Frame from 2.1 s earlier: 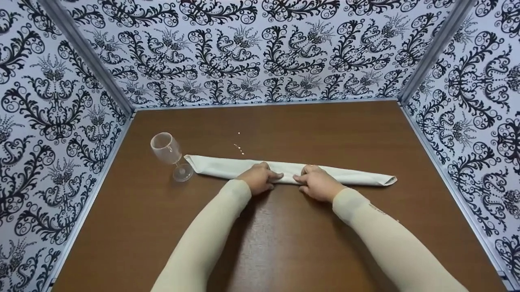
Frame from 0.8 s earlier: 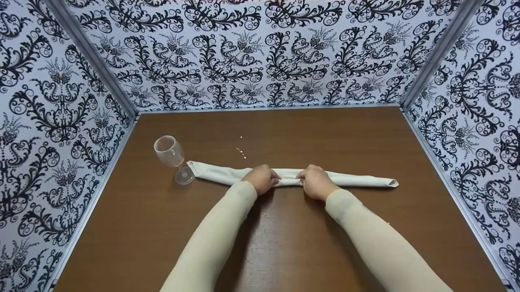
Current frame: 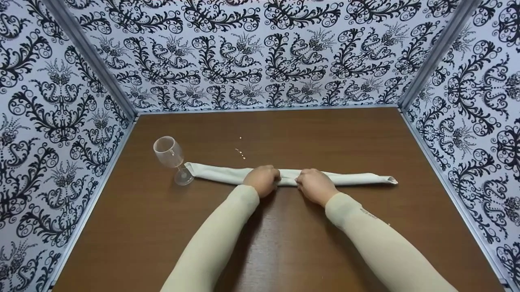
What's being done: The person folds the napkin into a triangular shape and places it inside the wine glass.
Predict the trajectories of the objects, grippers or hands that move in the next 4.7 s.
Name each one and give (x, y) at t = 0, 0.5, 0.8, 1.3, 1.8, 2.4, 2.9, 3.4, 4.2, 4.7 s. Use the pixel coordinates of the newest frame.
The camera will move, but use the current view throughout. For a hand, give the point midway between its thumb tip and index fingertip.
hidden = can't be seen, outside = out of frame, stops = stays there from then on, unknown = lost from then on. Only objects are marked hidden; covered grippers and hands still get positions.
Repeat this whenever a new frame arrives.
left hand: (279, 186) (280, 183) (280, 180) (277, 187) (277, 179) (274, 184) (273, 179) (270, 178) (264, 174) (264, 175)
right hand: (300, 189) (299, 182) (299, 182) (299, 189) (302, 183) (301, 182) (301, 180) (303, 178) (317, 178) (315, 177)

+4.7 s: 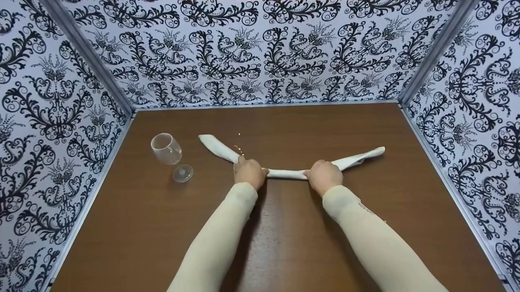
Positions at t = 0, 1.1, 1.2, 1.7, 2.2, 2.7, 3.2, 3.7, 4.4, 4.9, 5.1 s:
white cloth napkin: (287, 174) (286, 176) (286, 176) (285, 178) (286, 181) (286, 184) (286, 185) (290, 152) (288, 149) stops
left hand: (263, 172) (263, 171) (263, 171) (266, 173) (271, 171) (279, 170) (279, 170) (283, 170) (281, 168) (274, 166) (266, 165)
right hand: (314, 174) (310, 173) (310, 173) (308, 172) (305, 170) (302, 170) (297, 169) (295, 174) (283, 170) stops

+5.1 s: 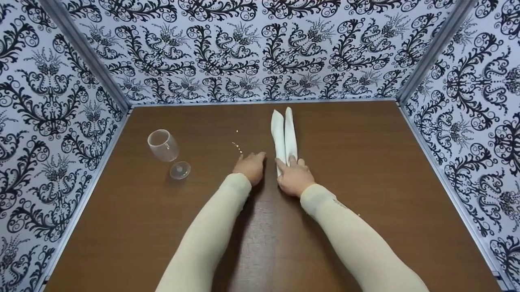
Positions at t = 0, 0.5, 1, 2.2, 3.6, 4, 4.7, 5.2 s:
clear wine glass: (167, 152) (167, 152) (167, 152) (167, 153) (237, 141) (261, 141) (266, 145) (266, 146)
left hand: (264, 162) (237, 162) (207, 176) (169, 153) (240, 138) (264, 138) (268, 143) (264, 163)

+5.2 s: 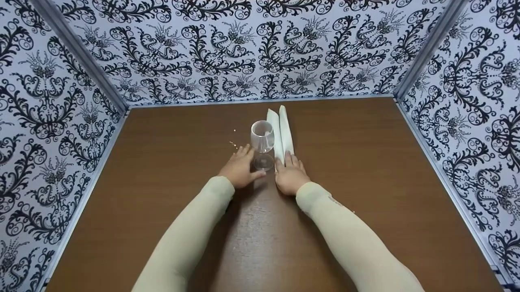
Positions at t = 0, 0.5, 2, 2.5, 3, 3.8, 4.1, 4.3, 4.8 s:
white cloth napkin: (283, 144) (283, 144) (287, 144) (288, 143) (292, 145) (298, 139) (300, 136) (301, 134) (305, 125)
left hand: (262, 162) (267, 179) (266, 182) unknown
right hand: (277, 167) (278, 167) (282, 166) (285, 162) (289, 163) (294, 138) (299, 135) (301, 132) (304, 122)

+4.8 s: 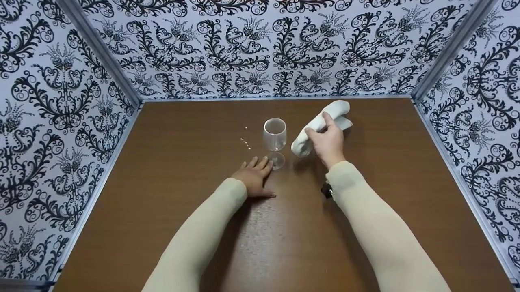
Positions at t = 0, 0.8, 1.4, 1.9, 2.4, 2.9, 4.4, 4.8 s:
white cloth napkin: (318, 124) (319, 109) (318, 101) (308, 98) (298, 99) (302, 96) (302, 89) (298, 91)
right hand: (317, 122) (322, 105) (322, 97) (311, 94) (296, 96) (288, 101) (282, 104) (278, 111)

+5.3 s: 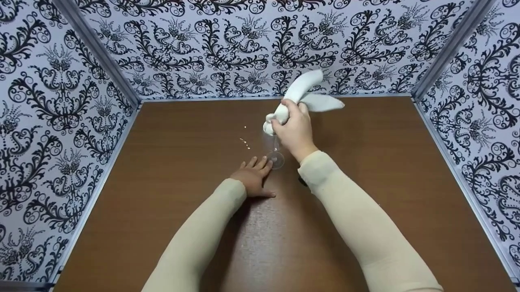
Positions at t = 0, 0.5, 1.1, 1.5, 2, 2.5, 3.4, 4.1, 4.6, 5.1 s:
white cloth napkin: (297, 97) (299, 100) (296, 107) (295, 106) (293, 106) (293, 108) stops
right hand: (277, 112) (279, 113) (279, 118) (278, 121) (276, 122) (276, 122) (284, 120) (317, 133) stops

